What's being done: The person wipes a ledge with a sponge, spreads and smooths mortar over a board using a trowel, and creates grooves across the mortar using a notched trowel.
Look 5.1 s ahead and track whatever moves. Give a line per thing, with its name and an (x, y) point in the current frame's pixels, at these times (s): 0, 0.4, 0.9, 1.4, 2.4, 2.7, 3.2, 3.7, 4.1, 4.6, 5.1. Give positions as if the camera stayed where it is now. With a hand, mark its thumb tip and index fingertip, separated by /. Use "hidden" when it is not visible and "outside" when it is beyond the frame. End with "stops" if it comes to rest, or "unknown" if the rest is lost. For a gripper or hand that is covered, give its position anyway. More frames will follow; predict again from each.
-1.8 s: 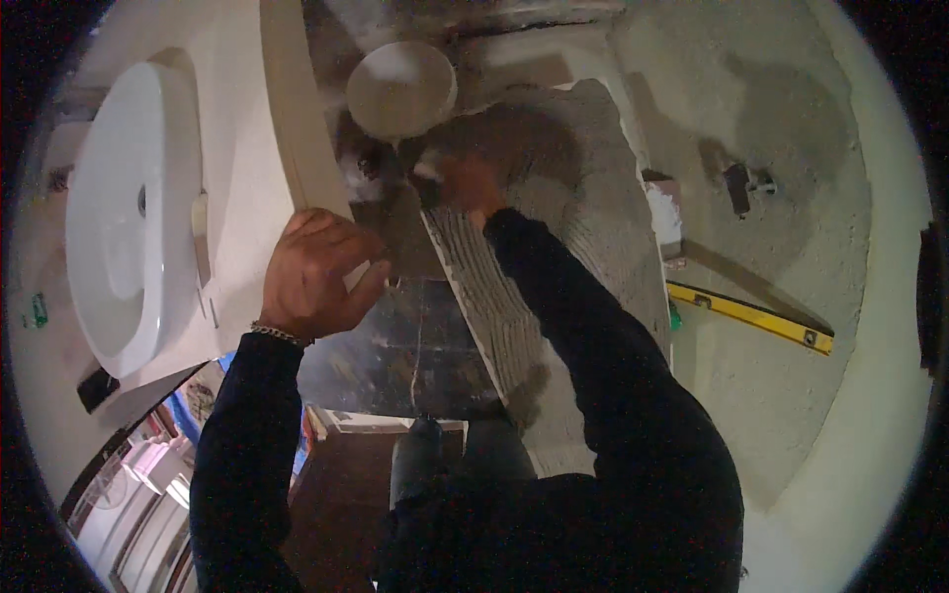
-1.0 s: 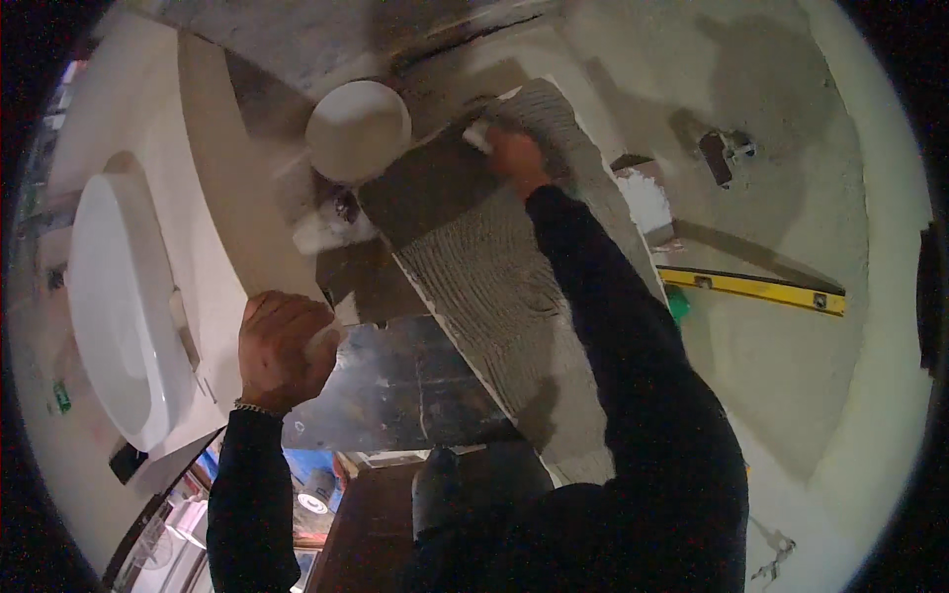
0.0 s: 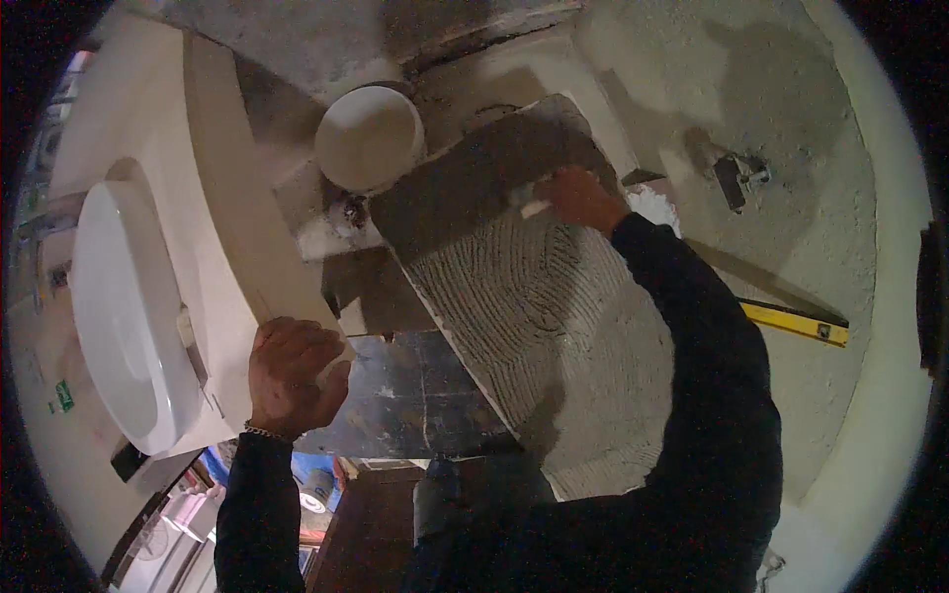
metal notched trowel with white handle: (541, 197) (512, 144) (506, 182) (525, 212) (522, 137) (536, 121) (521, 141) (581, 236) (649, 321) (582, 190) (555, 194)
right hand: (549, 190)/(544, 182) (517, 154)/(522, 141) (511, 211)/(514, 190) (535, 222)/(542, 211) (533, 150)/(538, 134) (539, 137)/(543, 126) (530, 154)/(533, 141) (583, 250)/(577, 231) (638, 322)/(645, 321) (580, 209)/(598, 200) (561, 213)/(565, 204)

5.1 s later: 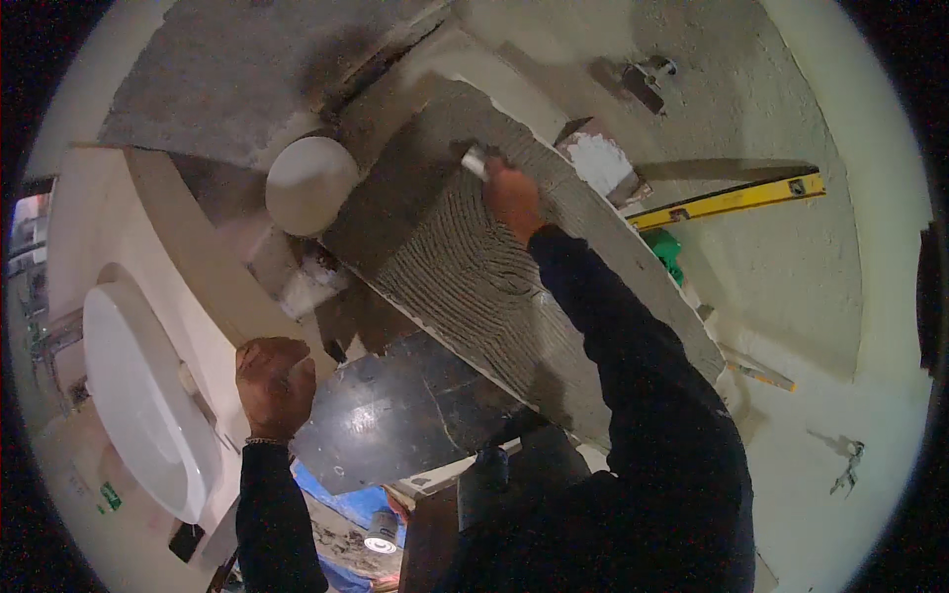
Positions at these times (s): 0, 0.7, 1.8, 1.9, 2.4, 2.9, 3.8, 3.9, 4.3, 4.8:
metal notched trowel with white handle: (482, 166) (447, 149) (603, 322) (569, 308) (616, 433) (589, 400) (639, 334) (661, 330) (664, 316) (670, 325)
left hand: (305, 364)/(301, 354) (304, 357)/(302, 350) (297, 336)/(286, 321) (302, 323)/(291, 308) (277, 314)/(278, 297) (265, 296)/(263, 276) (240, 316)/(238, 309) (266, 304)/(262, 299) (252, 330)/(241, 315) (263, 309)/(262, 298)
right hand: (494, 180)/(496, 171) (460, 166)/(454, 155) (599, 335)/(614, 330) (562, 327)/(577, 316) (605, 440)/(603, 431) (579, 413)/(590, 410) (636, 349)/(643, 341) (655, 346)/(664, 331) (657, 329)/(662, 312) (666, 337)/(668, 321)

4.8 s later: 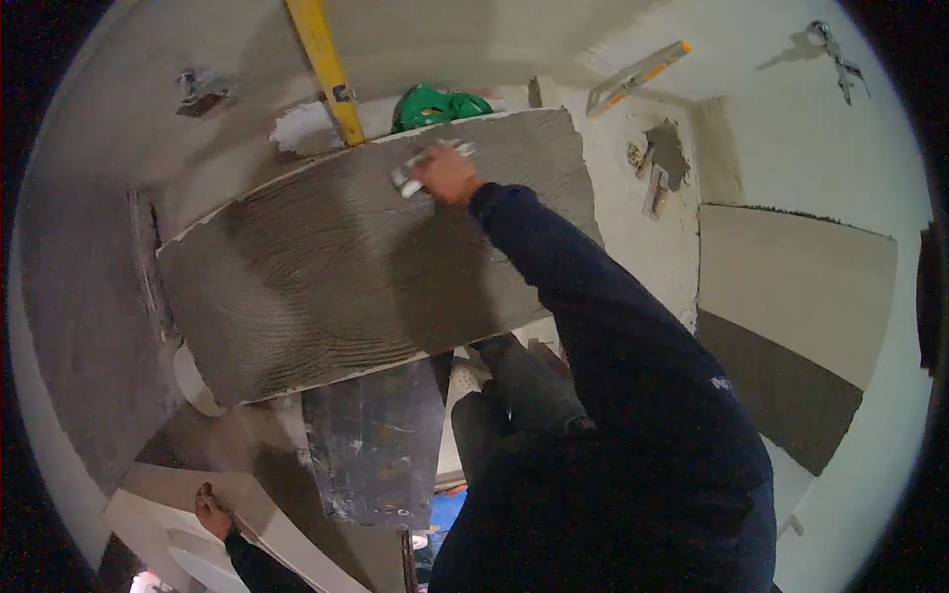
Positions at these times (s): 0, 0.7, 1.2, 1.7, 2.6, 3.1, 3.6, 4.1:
metal notched trowel with white handle: (424, 169) (549, 253) (553, 266) (570, 309) (580, 247) (600, 237) (645, 245) (624, 278)
left hand: (204, 488)/(207, 482) (194, 489)/(197, 483) (183, 489)/(176, 483) (367, 474)/(367, 463) (424, 475)/(420, 466) (420, 459)/(417, 453) (421, 444)/(415, 436) (356, 338)/(355, 329)
right hand: (435, 181)/(418, 170) (564, 273)/(564, 260) (569, 300)/(568, 290) (598, 351)/(609, 340) (613, 303)/(608, 295) (640, 278)/(637, 261) (653, 278)/(653, 256) (638, 279)/(644, 278)

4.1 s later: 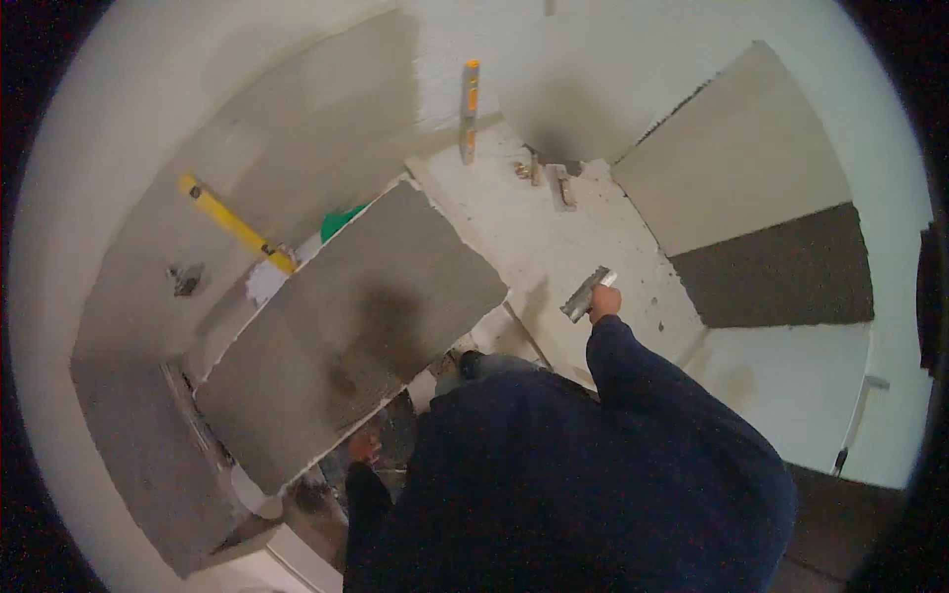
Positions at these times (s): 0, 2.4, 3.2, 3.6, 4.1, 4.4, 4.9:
metal notched trowel with white handle: (589, 294) (579, 170) stops
left hand: (375, 436)/(376, 431) outside outside (552, 85)/(549, 87) (581, 85)/(578, 94) (558, 93)/(551, 99) (540, 87)/(543, 100)
right hand: (587, 290)/(593, 286) (584, 220)/(587, 229) (636, 222)/(635, 232) (610, 259)/(608, 267) (600, 247)/(595, 256) (580, 229)/(576, 240) (533, 204)/(531, 217)

